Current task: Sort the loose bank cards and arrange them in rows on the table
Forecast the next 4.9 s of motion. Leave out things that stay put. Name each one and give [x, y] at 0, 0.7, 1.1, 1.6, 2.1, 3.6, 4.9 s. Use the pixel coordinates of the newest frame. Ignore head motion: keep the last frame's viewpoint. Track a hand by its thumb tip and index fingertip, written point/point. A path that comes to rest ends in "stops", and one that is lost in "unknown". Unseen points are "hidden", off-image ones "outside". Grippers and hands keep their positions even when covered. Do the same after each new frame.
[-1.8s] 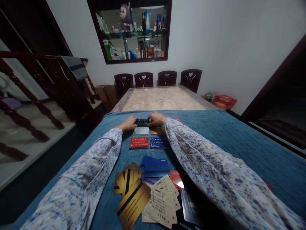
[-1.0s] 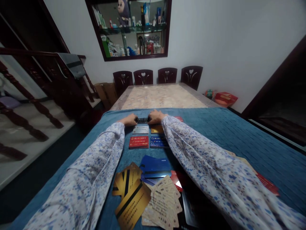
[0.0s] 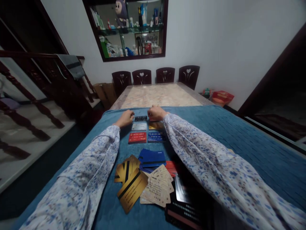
black bank cards: hidden [181, 155] [181, 155] [181, 155] [181, 155] [183, 156] [176, 143]
left hand: [133, 117]/[134, 116] [137, 123]/[138, 125] [144, 131]/[146, 134] [159, 140]/[161, 144] [171, 152]/[171, 156] [173, 160]/[175, 162] [165, 149]/[168, 142]
right hand: [149, 116]/[149, 117] [155, 122]/[154, 124] [164, 129]/[162, 131] [181, 138]/[179, 140] [190, 148]/[184, 144] [191, 154]/[183, 152] [186, 143]/[180, 136]

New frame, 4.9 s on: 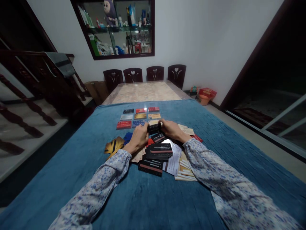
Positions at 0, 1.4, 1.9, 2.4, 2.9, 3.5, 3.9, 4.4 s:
black bank cards: [154, 128] [153, 127] [153, 128] [149, 126] [138, 122] [127, 116] [127, 113] [128, 112]
left hand: [146, 133]/[148, 128] [145, 134]/[148, 128] [146, 134]/[147, 128] [141, 132]/[143, 125] [131, 129]/[132, 124] [121, 123]/[124, 118] [121, 118]/[123, 115] [122, 116]/[125, 113]
right hand: [163, 128]/[158, 123] [162, 131]/[156, 123] [162, 131]/[157, 124] [159, 129]/[155, 125] [146, 125]/[145, 121] [135, 120]/[135, 116] [134, 117]/[134, 114] [134, 114]/[134, 112]

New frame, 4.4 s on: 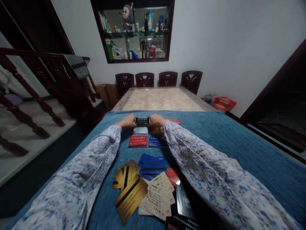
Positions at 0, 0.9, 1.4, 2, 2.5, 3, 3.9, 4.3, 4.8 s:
left hand: [134, 126]/[138, 121] [135, 125]/[139, 122] [135, 125]/[138, 122] [135, 125]/[138, 120] [133, 122]/[136, 117] [140, 125]/[141, 127] [167, 153]/[170, 157] [171, 160]/[176, 162] [176, 163]/[178, 166]

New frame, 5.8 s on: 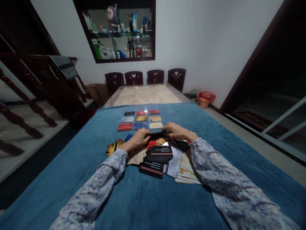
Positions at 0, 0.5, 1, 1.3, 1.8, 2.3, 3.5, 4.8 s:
black bank cards: [157, 134] [155, 132] [155, 131] [155, 131] [155, 131] [154, 130] [152, 131] [132, 121]
left hand: [149, 137]/[151, 139] [147, 134]/[151, 131] [147, 136]/[150, 130] [147, 137]/[150, 130] [147, 137]/[151, 129] [146, 137]/[150, 128] [144, 136]/[147, 128] [124, 127]/[127, 123]
right hand: [166, 134]/[162, 135] [164, 132]/[160, 128] [164, 133]/[161, 127] [164, 134]/[161, 127] [162, 134]/[159, 128] [162, 135]/[159, 126] [159, 135]/[157, 130] [138, 125]/[137, 122]

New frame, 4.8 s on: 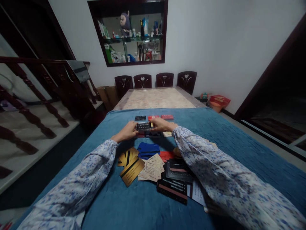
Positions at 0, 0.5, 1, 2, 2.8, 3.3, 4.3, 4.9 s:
black bank cards: [144, 127] [140, 120] [140, 117] stops
left hand: [136, 132]/[139, 128] [134, 127]/[136, 123] [134, 123]/[137, 119] [135, 122]/[138, 120] [135, 122]/[137, 120] [133, 122]/[135, 120] [140, 119]/[140, 120] [152, 126]/[154, 128]
right hand: [151, 131]/[149, 127] [147, 125]/[146, 123] [146, 122]/[146, 119] [146, 121]/[147, 120] [145, 121]/[147, 119] [147, 119]/[148, 117] [162, 118]/[164, 119] [178, 124]/[179, 126]

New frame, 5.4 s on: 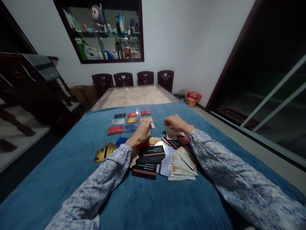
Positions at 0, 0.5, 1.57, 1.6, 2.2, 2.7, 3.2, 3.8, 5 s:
beige bank cards: [174, 132] [174, 132] [175, 131] [175, 131] [174, 129] [174, 129] [173, 128] [173, 126] [173, 125]
left hand: [148, 128]/[151, 130] [162, 133]/[164, 134] [170, 134]/[170, 138] [170, 134]/[170, 138] [169, 131]/[170, 135] [164, 130]/[167, 132] [164, 130]/[168, 124] [162, 128]/[166, 126] [163, 130]/[167, 123]
right hand: [164, 124]/[166, 126] [176, 129]/[175, 129] [179, 135]/[176, 132] [178, 135]/[176, 132] [180, 130]/[177, 132] [181, 130]/[177, 127] [181, 129]/[178, 125] [180, 131]/[177, 124] [178, 130]/[176, 121]

